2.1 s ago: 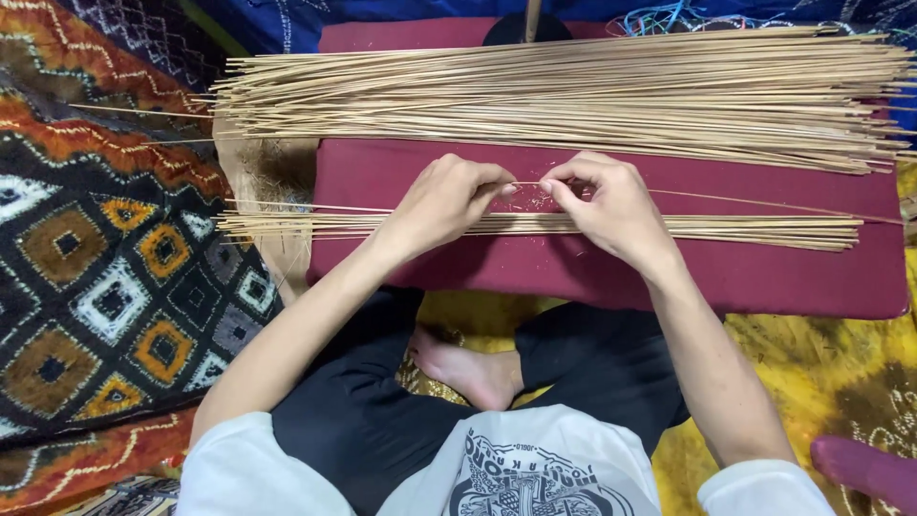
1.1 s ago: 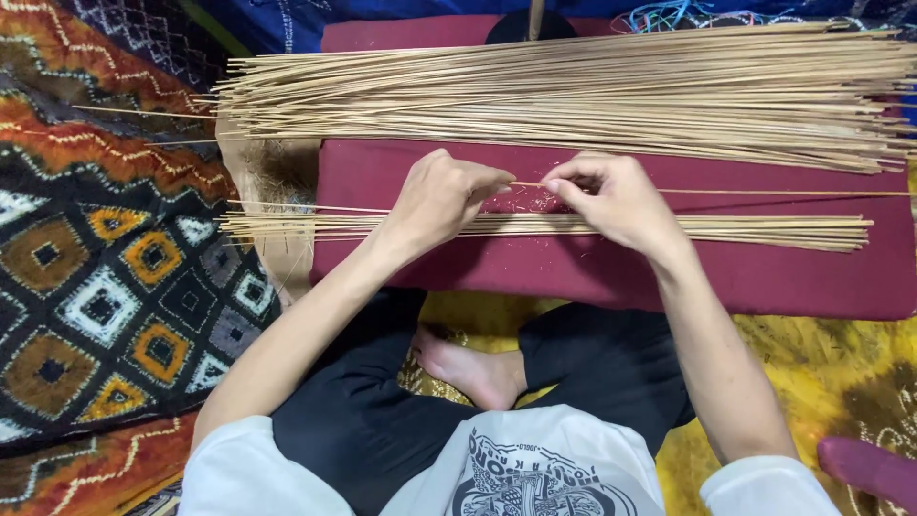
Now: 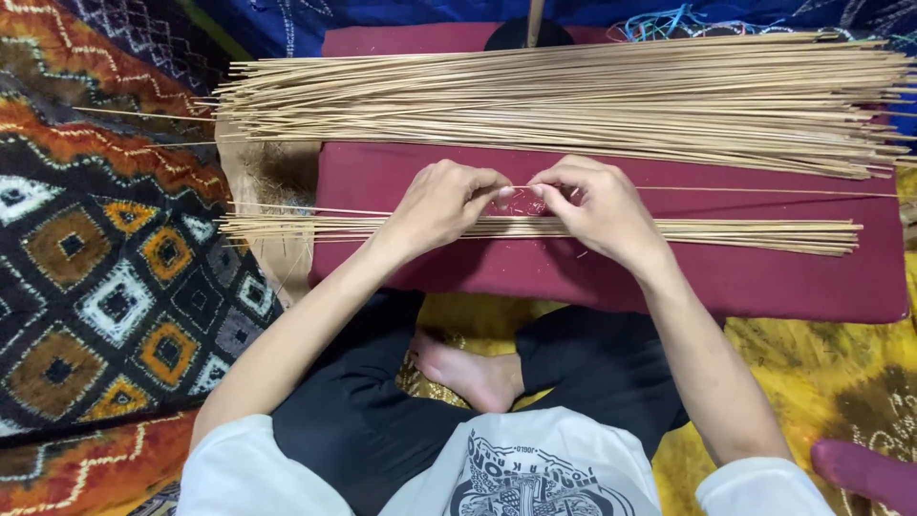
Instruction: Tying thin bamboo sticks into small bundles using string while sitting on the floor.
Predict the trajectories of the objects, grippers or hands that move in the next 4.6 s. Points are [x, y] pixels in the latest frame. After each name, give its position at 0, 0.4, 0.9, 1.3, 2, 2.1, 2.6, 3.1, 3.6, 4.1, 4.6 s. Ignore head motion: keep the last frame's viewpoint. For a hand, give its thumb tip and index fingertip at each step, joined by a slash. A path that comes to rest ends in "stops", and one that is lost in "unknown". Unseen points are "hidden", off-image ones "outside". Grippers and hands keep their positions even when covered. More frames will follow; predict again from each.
thin bamboo stick: [668, 188] [667, 189] [664, 185] [664, 178] [669, 177] [668, 176] [667, 171] [659, 177] [659, 187] [638, 189] [604, 182]
left hand: [499, 192]/[507, 201] [500, 191]/[511, 196] [494, 183]/[504, 193] [496, 184]/[508, 189] [476, 176]/[487, 184] [473, 175]/[484, 183] [473, 172]/[486, 172] [469, 174]/[481, 172] [460, 172]/[468, 172] [493, 193]/[504, 187] [483, 188]/[498, 186]
right hand: [543, 196]/[532, 190] [543, 193]/[532, 184] [555, 184]/[545, 180] [557, 183]/[547, 179] [562, 180]/[547, 175] [564, 180]/[549, 175] [564, 177]/[551, 171] [562, 177]/[549, 171] [566, 180]/[553, 175] [544, 193]/[532, 187] [557, 188]/[545, 186]

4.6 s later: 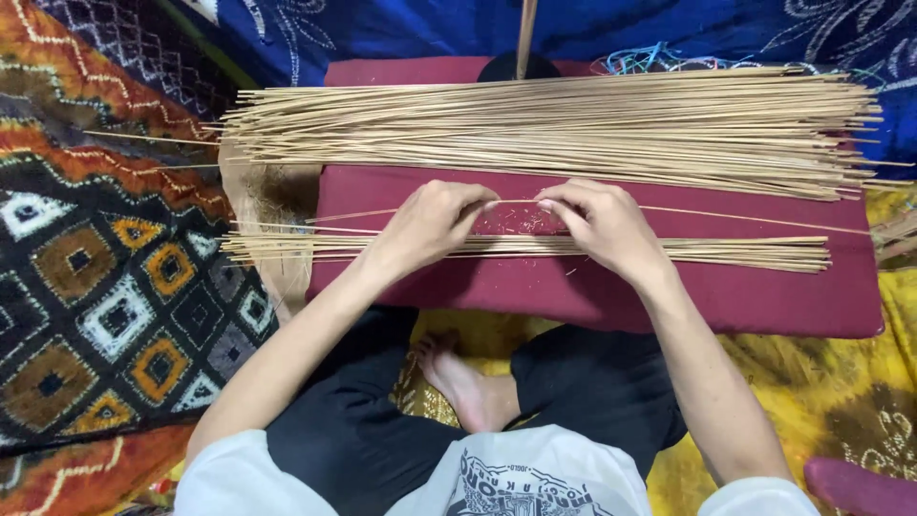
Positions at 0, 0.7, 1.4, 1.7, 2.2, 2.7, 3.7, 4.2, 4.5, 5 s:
thin bamboo stick: [595, 202] [601, 197] [593, 206] [585, 200] [577, 202] [569, 209] [498, 203] [457, 204] [437, 204] [413, 198]
left hand: [480, 208]/[494, 206] [491, 190]/[499, 185] [503, 212]/[520, 214] [501, 210]/[516, 213] [495, 200]/[507, 195] [508, 209]/[516, 203] [522, 205]/[526, 199] [523, 204]/[527, 198] [527, 205]/[528, 201] [513, 198]/[516, 196]
right hand: [550, 208]/[539, 206] [561, 203]/[545, 201] [561, 216]/[547, 218] [567, 213]/[554, 213] [584, 208]/[569, 209] [550, 216]/[538, 217] [556, 212]/[544, 210] [562, 208]/[553, 205] [555, 208]/[545, 206] [592, 204]/[576, 203]

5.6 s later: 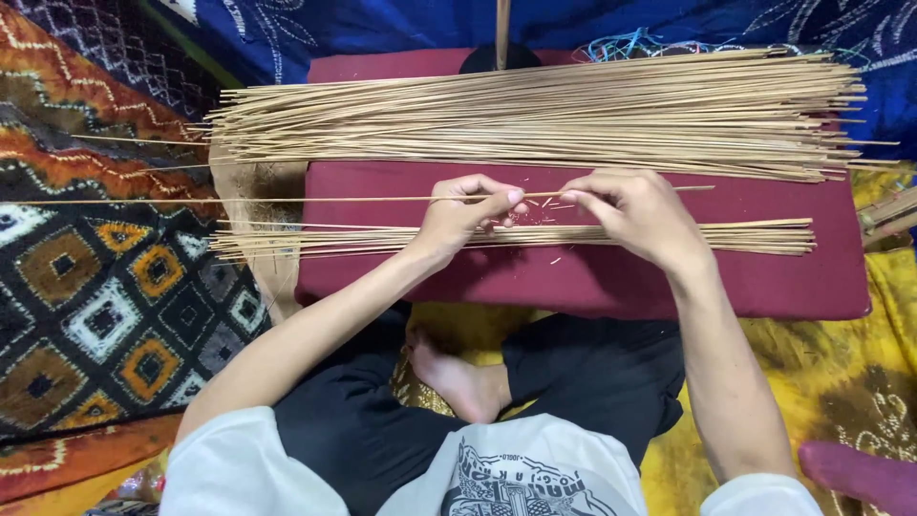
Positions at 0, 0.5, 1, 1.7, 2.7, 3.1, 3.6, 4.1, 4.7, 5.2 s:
thin bamboo stick: [351, 199] [310, 204] [278, 199] [266, 197] [291, 198] [276, 205] [428, 220] [471, 224] hidden hidden
small bundle of bamboo sticks: [513, 235] [513, 235] [513, 235] [513, 235] [513, 235] [513, 235] [513, 235] [506, 231] [521, 231] [531, 215]
left hand: [517, 197]/[519, 191] [524, 201]/[526, 193] [531, 197]/[533, 187] [533, 195]/[537, 186] [539, 227]/[562, 215] [503, 195]/[520, 187] [492, 217]/[502, 219] [479, 243]/[488, 213] [469, 240]/[479, 219] [517, 229]/[492, 218]
right hand: [580, 203]/[568, 199] [564, 205]/[549, 204] [574, 200]/[564, 198] [571, 197]/[559, 196] [598, 187]/[589, 189] [547, 209]/[537, 193] [554, 220]/[548, 202] [581, 246]/[571, 225] [580, 239]/[581, 226] [596, 212]/[614, 213]

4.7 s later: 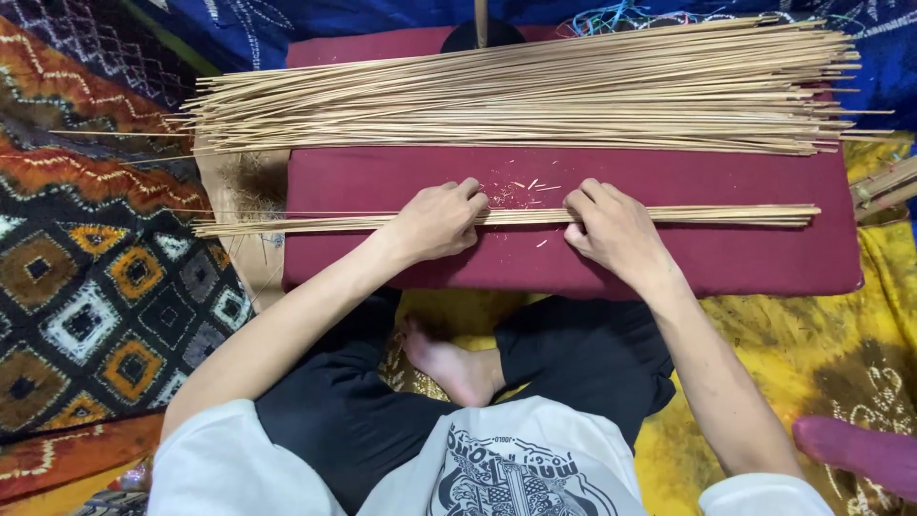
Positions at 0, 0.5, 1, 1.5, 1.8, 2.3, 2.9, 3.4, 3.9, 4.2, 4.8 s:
small bundle of bamboo sticks: [509, 218] [513, 203] [518, 209] [508, 205] [485, 205] [468, 207] [514, 214] [522, 215] [519, 219] [519, 222] [509, 219]
left hand: [463, 227]/[472, 205] [510, 215]/[485, 204] [541, 221]/[514, 213] [554, 230]/[533, 190] [552, 229]/[521, 198] [555, 224]/[542, 210] [536, 219]/[513, 218] [488, 221]/[500, 213] [482, 230]/[498, 217] [485, 231]/[498, 219] [502, 213]/[506, 174]
right hand: [576, 224]/[576, 210] [592, 196]/[610, 196] [562, 222]/[592, 191] [846, 156]/[724, 124] [813, 151]/[706, 129] [570, 204]/[597, 200] [591, 199]/[615, 217] [622, 188]/[642, 205] [617, 194]/[640, 214] [615, 194]/[635, 208] [600, 159]/[604, 146]

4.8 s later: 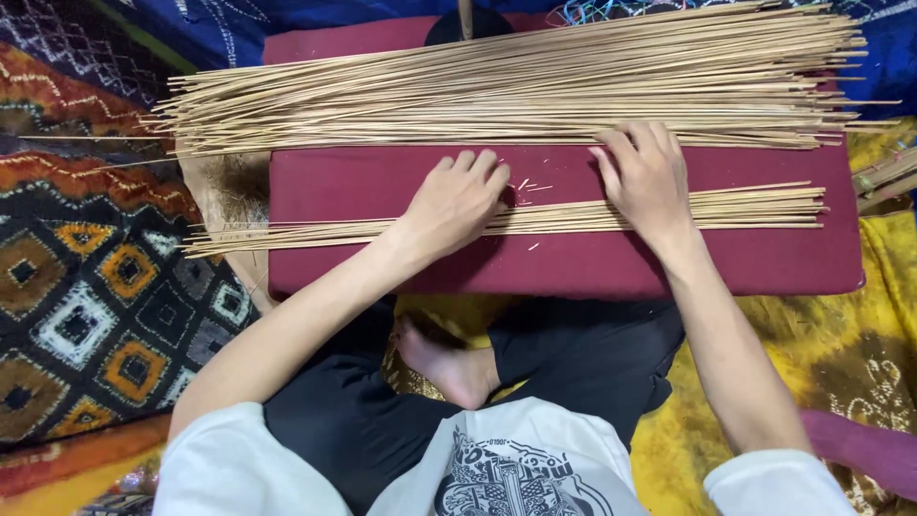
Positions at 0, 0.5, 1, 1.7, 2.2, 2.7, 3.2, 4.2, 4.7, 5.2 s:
thin bamboo stick: hidden [491, 142] [447, 181] [374, 211] [320, 202] [269, 222] [256, 223] [261, 220] [257, 217] [254, 217]
left hand: [496, 206]/[498, 167] [486, 164]/[488, 135] [486, 175]/[503, 163] [503, 188]/[508, 193] [489, 177]/[496, 182] [504, 191]/[514, 192] [514, 199]/[520, 197] [507, 187]/[513, 188] [518, 187]/[514, 188] [518, 189]/[519, 185]
right hand: [594, 149]/[598, 135] [589, 126]/[587, 126] [562, 159]/[556, 156] [542, 183]/[539, 177] [572, 173]/[568, 166] [547, 185]/[545, 177] [583, 185]/[579, 185] [594, 165]/[584, 171] [562, 183]/[560, 163] [551, 186]/[545, 184]

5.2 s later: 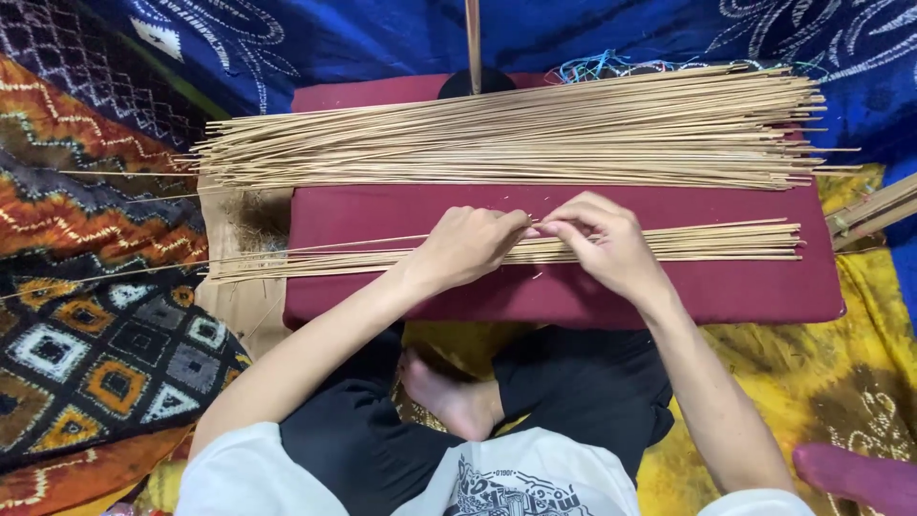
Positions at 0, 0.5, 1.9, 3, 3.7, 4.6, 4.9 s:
thin bamboo stick: [275, 252] [293, 243] [389, 224] [428, 215] [478, 207] [524, 210] [527, 209]
left hand: [521, 230]/[521, 226] [517, 224]/[518, 224] [508, 216]/[508, 217] [500, 211]/[504, 211] [493, 213]/[497, 213] stops
right hand: [551, 228]/[546, 226] [564, 219]/[562, 214] [558, 213]/[550, 209] [567, 209]/[557, 203] [560, 205]/[554, 199] [546, 212]/[542, 207] [547, 215]/[545, 208]

